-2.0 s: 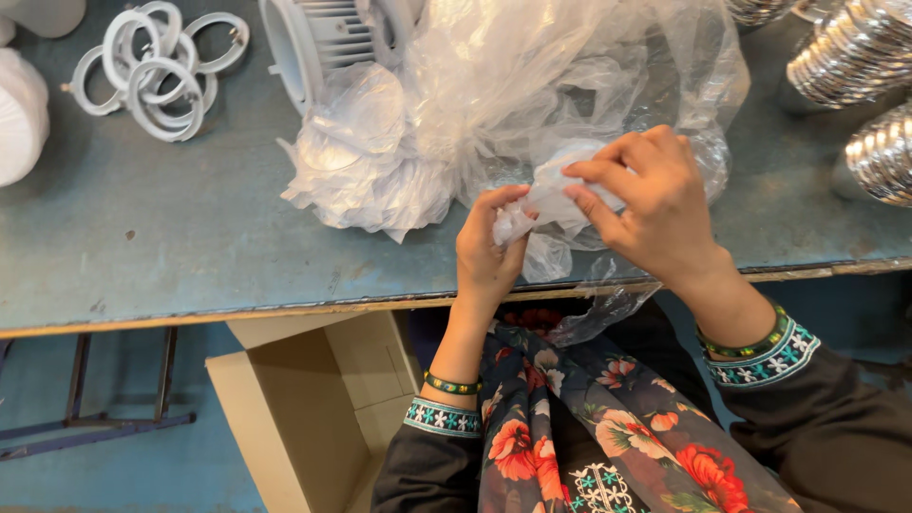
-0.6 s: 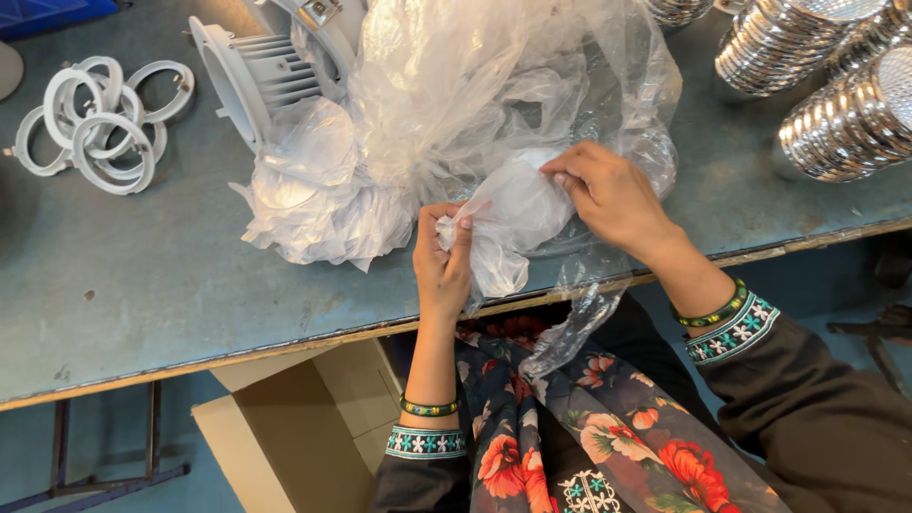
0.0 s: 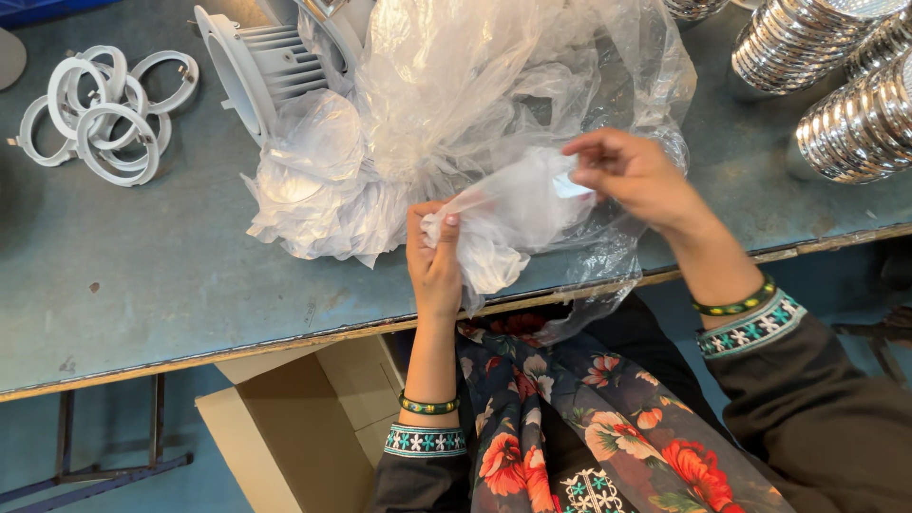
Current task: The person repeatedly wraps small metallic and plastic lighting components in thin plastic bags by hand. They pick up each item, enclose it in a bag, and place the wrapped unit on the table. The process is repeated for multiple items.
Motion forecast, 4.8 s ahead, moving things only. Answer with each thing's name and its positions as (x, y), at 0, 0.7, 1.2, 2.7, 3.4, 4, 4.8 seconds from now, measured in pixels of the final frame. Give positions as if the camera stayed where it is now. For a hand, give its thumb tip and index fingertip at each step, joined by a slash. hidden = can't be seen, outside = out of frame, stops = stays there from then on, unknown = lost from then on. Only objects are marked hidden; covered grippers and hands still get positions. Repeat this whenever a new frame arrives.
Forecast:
bunch of thin plastic wrappers: (492, 225) (450, 231) (483, 270) (458, 249) (473, 267) (491, 279) (493, 273)
thin translucent plastic sleeve: hidden (543, 187) (530, 211) (463, 179) hidden hidden hidden
thin translucent plastic sleeve: hidden hidden hidden (549, 176) (532, 182) (530, 185) (516, 200)
clear round disc: (553, 188) (645, 162) (645, 162) hidden hidden hidden hidden
clear round disc: hidden (543, 184) (543, 209) (636, 160) (642, 154) stops
clear round disc: hidden hidden hidden (552, 172) (535, 177) (537, 184) (526, 196)
left hand: (451, 216)/(453, 215) (415, 228)/(406, 210) (513, 245)/(490, 206) (425, 215)/(426, 198) (448, 235)/(446, 216) (505, 231)/(485, 213) (494, 222)/(487, 220)
right hand: (579, 180)/(569, 151) (558, 230)/(552, 194) (578, 172)/(570, 174) (659, 146)/(670, 140) (533, 191)/(523, 127) (556, 155)/(560, 147) (572, 203)/(569, 202)

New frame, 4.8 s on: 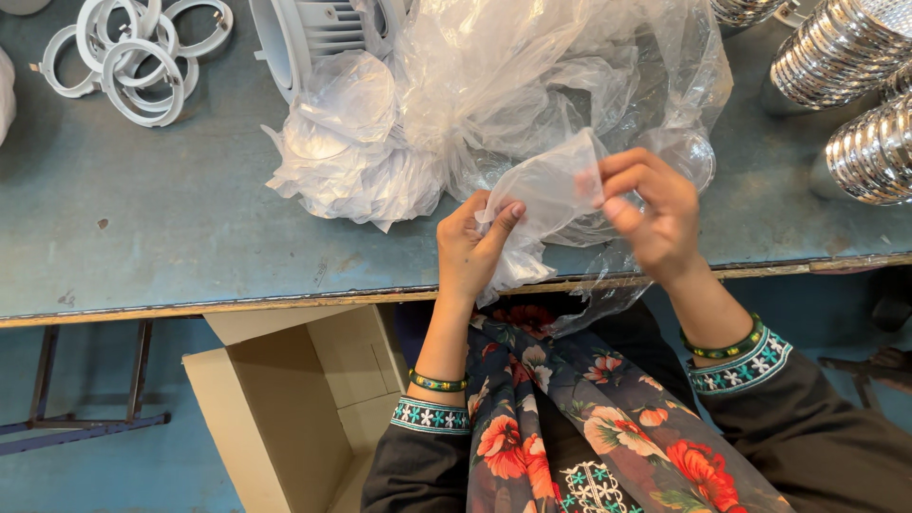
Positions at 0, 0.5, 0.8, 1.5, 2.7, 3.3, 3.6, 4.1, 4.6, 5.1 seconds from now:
large clear plastic bag of wrappers: (556, 74) (556, 74) (556, 74) (556, 74) (544, 17) (548, 16) (558, 45) stops
bunch of thin plastic wrappers: (513, 259) (513, 264) (516, 260) (599, 127) hidden hidden hidden hidden hidden hidden
thin translucent plastic sleeve: (546, 188) (559, 202) (551, 187) hidden hidden hidden hidden hidden hidden hidden
thin translucent plastic sleeve: hidden hidden hidden hidden hidden hidden hidden (336, 113) (523, 185) (552, 208)
clear round disc: (556, 185) (577, 196) (668, 164) (680, 173) (659, 149) stops
clear round disc: hidden hidden hidden hidden hidden hidden hidden hidden (517, 181) (552, 203)
left hand: (521, 208)/(513, 207) (523, 216)/(519, 215) (515, 212)/(514, 207) (605, 76)/(598, 88) (621, 31)/(630, 1) (639, 93)/(648, 24) (437, 111)/(410, 64) (370, 118)/(346, 80) (455, 176)/(461, 170) (513, 196)/(517, 188)
right hand: (606, 196)/(603, 194) (623, 185)/(619, 176) (719, 151)/(718, 134) (658, 198)/(672, 178) (605, 278)/(590, 252) (598, 281)/(585, 248) (603, 280)/(593, 247) (603, 279)/(597, 247) (601, 229)/(602, 210) (596, 201)/(599, 187)

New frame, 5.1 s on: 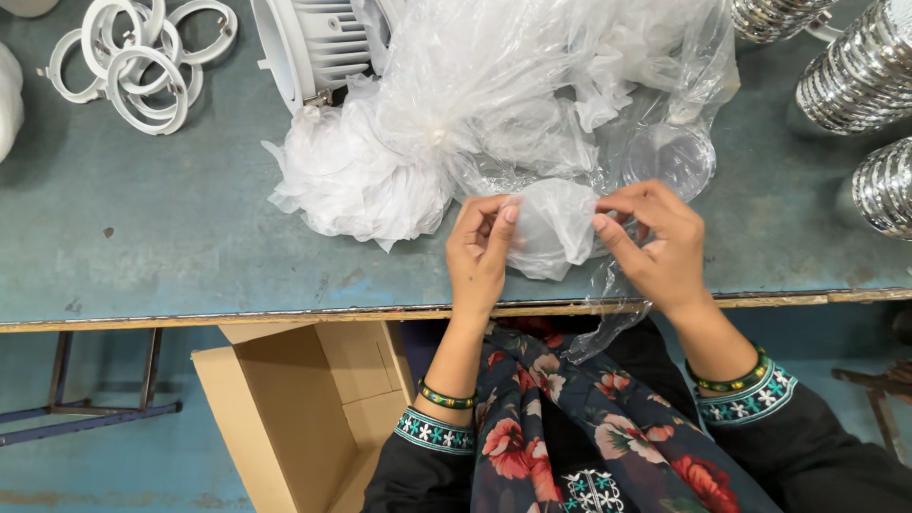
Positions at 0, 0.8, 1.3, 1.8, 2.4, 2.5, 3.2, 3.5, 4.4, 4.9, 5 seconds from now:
large clear plastic bag of wrappers: (563, 78) (563, 78) (563, 78) (542, 53) (566, 66) stops
thin translucent plastic sleeve: (551, 225) (544, 175) (560, 136) hidden hidden hidden hidden hidden hidden hidden hidden
thin translucent plastic sleeve: hidden hidden hidden hidden hidden hidden hidden hidden (541, 168) (501, 216) (492, 213)
stack of wrapped discs: hidden hidden hidden hidden hidden hidden (402, 77) (358, 69) (548, 178) (557, 173) (557, 173)
clear round disc: (553, 218) (665, 158) stops
left hand: (512, 212)/(517, 203) (489, 209)/(484, 204) (555, 139)/(554, 103) (567, 105)/(543, 85) (400, 126)/(395, 84) (430, 129)/(416, 72) (411, 102)/(391, 31) (349, 55)/outside (537, 184)/(504, 114) (500, 228)/(481, 187) (491, 222)/(480, 192)
right hand: (596, 219)/(599, 206) (690, 180)/(695, 176) (667, 228)/(670, 215) (654, 229)/(656, 218) (651, 226)/(655, 221) (651, 226)/(654, 220) (652, 223)/(652, 218) (652, 225)/(650, 220) (665, 223)/(664, 214) (644, 234)/(642, 227) (618, 248)/(617, 241)

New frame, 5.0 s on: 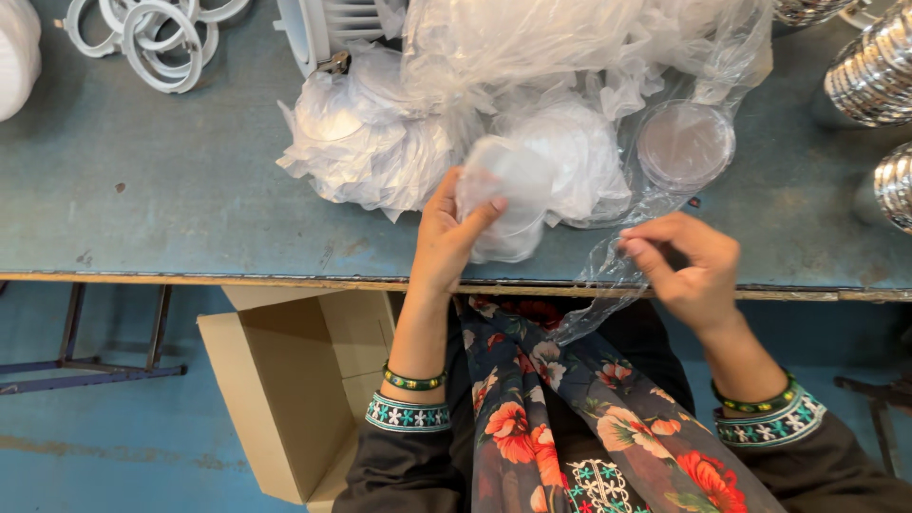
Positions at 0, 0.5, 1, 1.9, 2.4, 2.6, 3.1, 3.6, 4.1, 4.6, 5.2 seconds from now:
thin translucent plastic sleeve: (506, 197) (527, 197) (560, 220) (472, 227) (520, 245) (524, 257) (519, 250) (512, 270) (553, 278) (538, 269) (546, 304)
thin translucent plastic sleeve: hidden hidden hidden (574, 157) (574, 157) (574, 157) (573, 162) (536, 185) (579, 186) (562, 177) (583, 220)
clear round disc: (506, 182) (530, 192) (564, 215) (739, 166) (703, 147) stops
clear round disc: hidden hidden hidden hidden hidden hidden hidden (539, 175) (575, 186) (566, 178) (592, 217)
left hand: (505, 205)/(495, 175) (496, 188)/(499, 167) (540, 211)/(538, 206) (432, 193)/(450, 164) (542, 198)/(519, 206) (553, 206)/(535, 176) (554, 211)/(539, 197) (487, 182)/(506, 163) (540, 202)/(535, 183) (510, 198)/(504, 184) (532, 220)/(552, 216)
right hand: (632, 241)/(631, 233) (602, 241)/(594, 234) (603, 233)/(594, 223) (755, 176)/(770, 180) (700, 198)/(711, 199) (649, 239)/(659, 232) (606, 267)/(607, 252) (608, 257)/(607, 246) (617, 227)/(607, 223) (621, 228)/(610, 223) (603, 227)/(615, 191)

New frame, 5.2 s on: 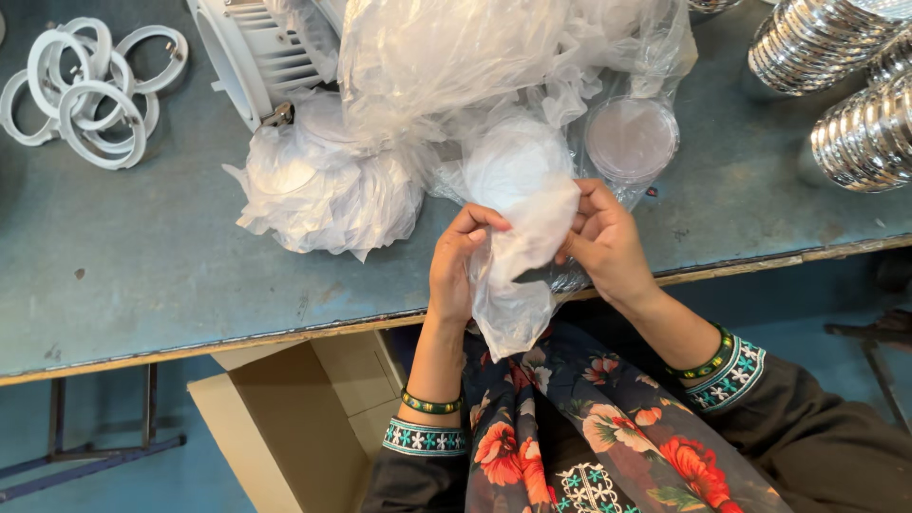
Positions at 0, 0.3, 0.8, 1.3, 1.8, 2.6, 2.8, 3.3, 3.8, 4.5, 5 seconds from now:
thin translucent plastic sleeve: (510, 313) (522, 316) (504, 304) (476, 280) (488, 281) (495, 265) (499, 269) (505, 271) (509, 270) (511, 269) (523, 271)
thin translucent plastic sleeve: (530, 225) (516, 234) (504, 209) (455, 191) (449, 197) hidden hidden hidden hidden hidden hidden
clear round disc: (539, 221) (530, 228) (522, 212) (554, 196) (666, 119) (640, 203) (657, 112) (616, 48) (650, 52) (628, 127) (628, 122)
left hand: (479, 234)/(501, 226) (532, 293)/(518, 214) (473, 230)/(474, 210) (401, 217)/(407, 188) (435, 220)/(402, 186) (444, 241)/(465, 220) (462, 229)/(478, 227) (476, 224)/(484, 232) (485, 224)/(492, 231) (485, 223)/(490, 231) (526, 227)/(504, 242)
right hand: (551, 228)/(557, 191) (546, 239)/(544, 197) (563, 234)/(557, 229) (601, 223)/(595, 224) (696, 136)/(695, 139) (685, 171)/(676, 161) (695, 118)/(691, 101) (639, 29)/(649, 5) (667, 53)/(676, 24) (610, 182)/(635, 84) (610, 174)/(638, 75)

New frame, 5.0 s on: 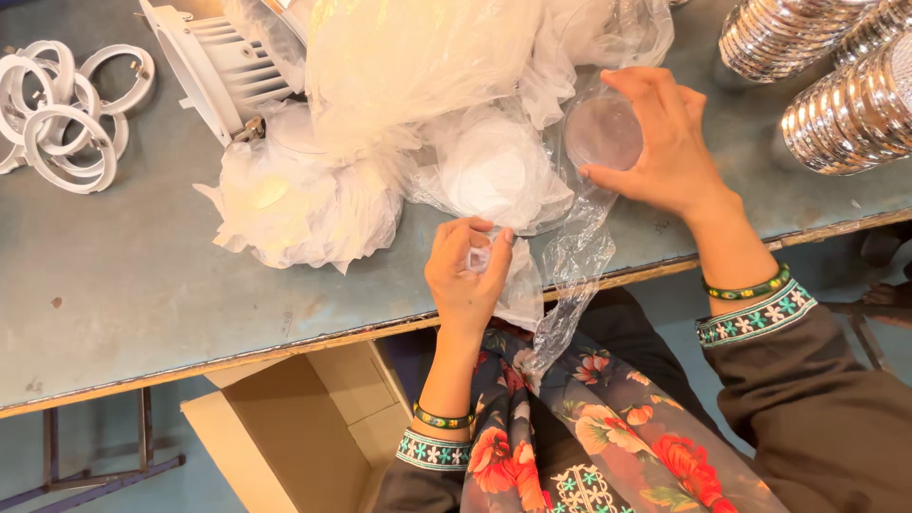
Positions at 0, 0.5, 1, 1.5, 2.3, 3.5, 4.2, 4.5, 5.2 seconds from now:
thin translucent plastic sleeve: (506, 278) (519, 294) (454, 282) (498, 333) (399, 312) (564, 308) (529, 343) (524, 291) (529, 264)
clear round disc: (601, 125) (593, 166) (522, 268) (514, 295) (544, 281) (540, 273) (561, 258) (553, 271) (553, 282)
left hand: (507, 235)/(486, 251) (531, 305)/(517, 274) (454, 294)/(445, 275) (482, 345)/(497, 322) (400, 333)/(417, 313) (546, 343)/(574, 325) (526, 366)/(551, 343) (511, 322)/(531, 293) (539, 298)/(553, 268)
right hand: (587, 177)/(607, 79) (569, 215)/(598, 117) (529, 313)/(529, 202) (520, 335)/(514, 232) (545, 336)/(553, 210) (603, 228)/(519, 210) (633, 216)/(542, 191) (616, 232)/(531, 210) (601, 250)/(518, 230)

